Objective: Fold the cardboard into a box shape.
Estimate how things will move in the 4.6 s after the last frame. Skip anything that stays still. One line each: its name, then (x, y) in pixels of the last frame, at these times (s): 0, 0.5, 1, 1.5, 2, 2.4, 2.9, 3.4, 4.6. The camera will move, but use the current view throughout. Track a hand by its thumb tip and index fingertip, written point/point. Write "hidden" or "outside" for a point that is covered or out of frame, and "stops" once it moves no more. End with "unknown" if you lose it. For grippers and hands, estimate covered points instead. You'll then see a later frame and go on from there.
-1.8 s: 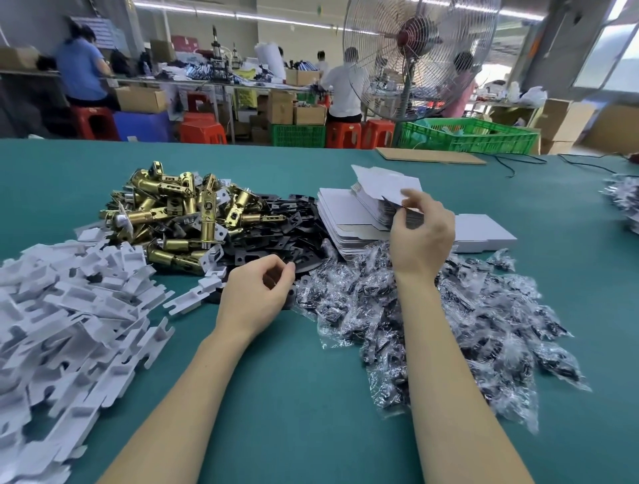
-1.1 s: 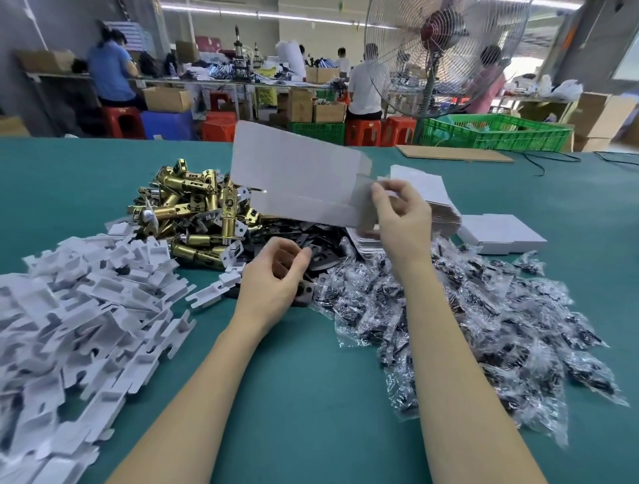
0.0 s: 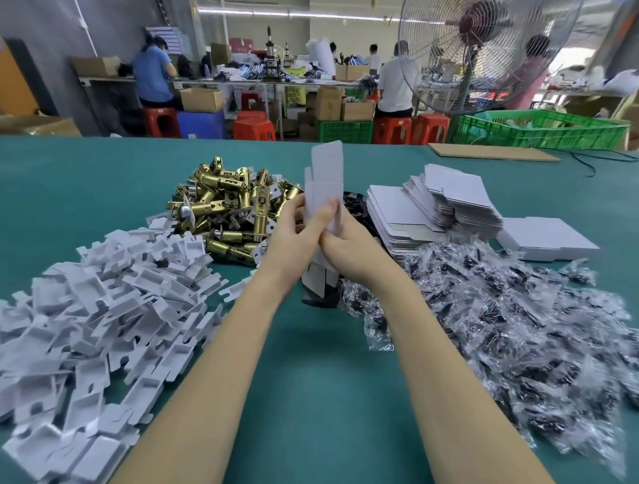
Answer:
white cardboard box: (324, 212) (330, 214) (330, 212) (343, 206) (333, 206) (333, 227) (336, 227) (311, 241) (308, 267)
left hand: (333, 198)/(319, 196) (358, 226)/(321, 193) (356, 219)/(321, 188) (353, 213)/(319, 190) (334, 193)/(329, 197) (346, 226)/(325, 199) (318, 212)/(302, 201) (310, 221)/(337, 205) (319, 230)/(347, 237)
right hand: (309, 217)/(302, 200) (315, 230)/(300, 207) (311, 231)/(307, 204) (326, 227)/(326, 201) (324, 211)/(340, 184) (325, 253)/(323, 208) (352, 226)/(349, 200) (317, 237)/(315, 192) (325, 255)/(331, 243)

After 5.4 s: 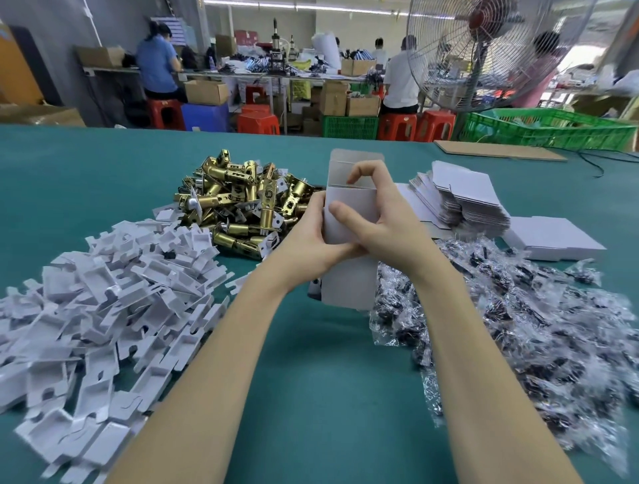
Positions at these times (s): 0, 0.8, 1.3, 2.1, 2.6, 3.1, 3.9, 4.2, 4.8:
white cardboard box: (351, 234) (339, 231) (342, 235) (335, 242) (334, 245) (338, 247) (337, 263) (341, 270) (348, 265)
left hand: (369, 243)/(349, 200) (329, 223)/(328, 201) (333, 226)/(331, 204) (318, 199)/(314, 203) (308, 196)/(317, 180) (315, 195)/(333, 183) (313, 199)/(335, 189) (328, 191)/(331, 196) (327, 199)/(337, 192)
right hand: (334, 206)/(348, 182) (362, 211)/(349, 196) (358, 219)/(352, 203) (347, 222)/(347, 199) (347, 223)/(347, 201) (352, 223)/(352, 198) (351, 224)/(345, 204) (350, 226)/(341, 204) (353, 216)/(356, 180)

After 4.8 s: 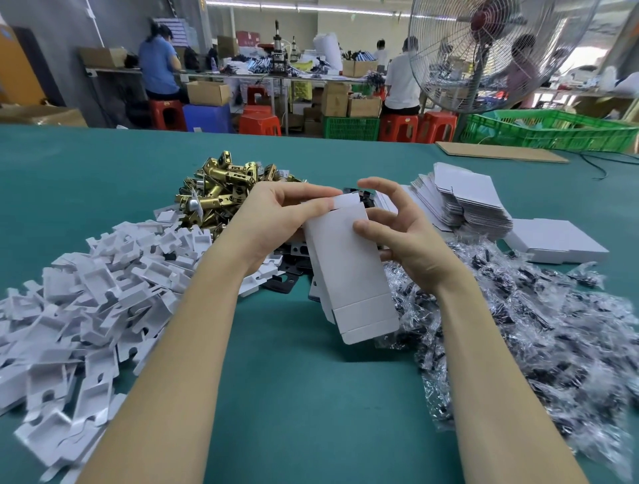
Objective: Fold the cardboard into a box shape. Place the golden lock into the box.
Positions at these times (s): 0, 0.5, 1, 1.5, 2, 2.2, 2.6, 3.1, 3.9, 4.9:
white cardboard box: (349, 267) (381, 262) (368, 267) (302, 229) (305, 244) (309, 246) (315, 249) (321, 259) (322, 260) (328, 261)
golden lock latch: (267, 202) (267, 202) (267, 202) (267, 202) (267, 202) (267, 202) (267, 202) (267, 202) (314, 159) (363, 199)
left hand: (329, 201)/(338, 194) (350, 211)/(363, 183) (337, 215)/(340, 212) (272, 240)/(288, 259) (270, 227)/(297, 229) (274, 228)/(301, 232) (292, 235)/(306, 242) (301, 238)/(304, 241) (299, 240)/(307, 245) (307, 245)/(315, 237)
right hand: (354, 218)/(358, 182) (376, 195)/(363, 186) (369, 206)/(369, 217) (312, 263)/(314, 245) (315, 260)/(313, 249) (319, 246)/(318, 243) (326, 246)/(317, 245) (310, 173)/(301, 172) (330, 128)/(331, 123) (393, 179)/(378, 172)

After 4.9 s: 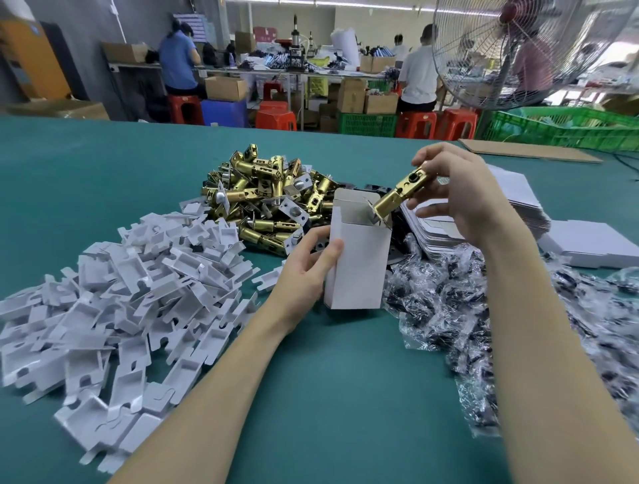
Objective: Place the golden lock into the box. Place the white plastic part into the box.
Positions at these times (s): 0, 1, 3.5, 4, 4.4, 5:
white cardboard box: (357, 257) (357, 264) (357, 281) (355, 282) (357, 277) (355, 263)
golden lock latch: (399, 195) (354, 218) hidden hidden hidden hidden
left hand: (337, 240)/(345, 233) (335, 251)/(349, 239) (348, 316)/(357, 298) (341, 314)/(350, 301) (342, 313)/(351, 298) (356, 299)/(361, 267)
right hand: (428, 175)/(414, 167) (357, 194)/(345, 194) unknown

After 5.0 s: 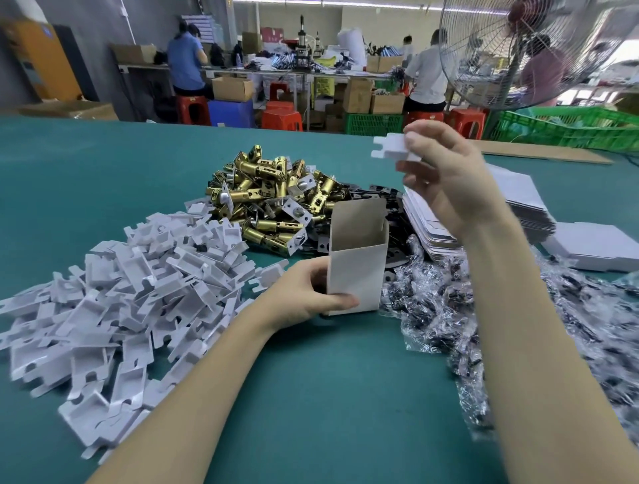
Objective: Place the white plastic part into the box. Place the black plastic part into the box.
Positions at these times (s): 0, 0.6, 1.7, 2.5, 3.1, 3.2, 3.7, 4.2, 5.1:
white cardboard box: (356, 264) (358, 268) (355, 270) (344, 261) (337, 258) (336, 256) (336, 258) (353, 248) (358, 266)
white plastic part: (396, 148) (389, 209) (351, 234) (360, 225) hidden hidden hidden hidden hidden
black plastic plate: hidden hidden hidden hidden hidden hidden hidden (397, 227) (367, 224)
left hand: (357, 300)/(362, 269) (357, 301)/(360, 262) (358, 295)/(362, 268) (337, 292)/(342, 261) (331, 291)/(335, 262) (332, 291)/(334, 260) (332, 291)/(336, 258) (351, 281)/(354, 250) (361, 296)/(365, 261)
right hand: (402, 142)/(405, 133) (370, 175)/(383, 194) (329, 217)/(334, 212) (369, 215)/(363, 214) (364, 194)/(354, 207) (386, 177)/(374, 186) (377, 276)/(379, 249) (404, 228)/(400, 217) (358, 214)/(359, 206)

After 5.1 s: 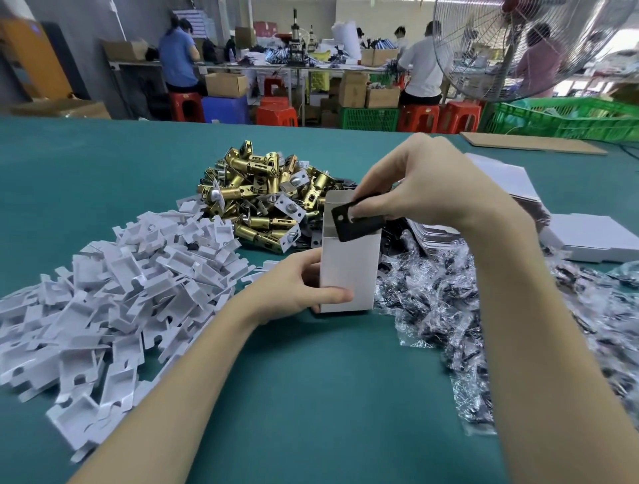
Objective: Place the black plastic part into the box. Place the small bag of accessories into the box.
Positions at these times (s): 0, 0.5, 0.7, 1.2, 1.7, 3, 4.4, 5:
black plastic plate: (357, 219) (341, 219) (350, 217) (341, 232) hidden hidden hidden hidden
left hand: (354, 292)/(358, 257) (351, 285)/(355, 267) (350, 287)/(356, 272) (350, 296)/(357, 269) (345, 310)/(350, 265) (348, 303)/(349, 263) (349, 298)/(346, 263) (344, 302)/(349, 263)
right hand: (349, 209)/(349, 201) (345, 213)/(342, 218) (353, 205)/(347, 211) (352, 227)/(343, 234) (360, 203)/(353, 212) (359, 207)/(362, 203) (377, 225)/(319, 239) (393, 182)/(379, 185)

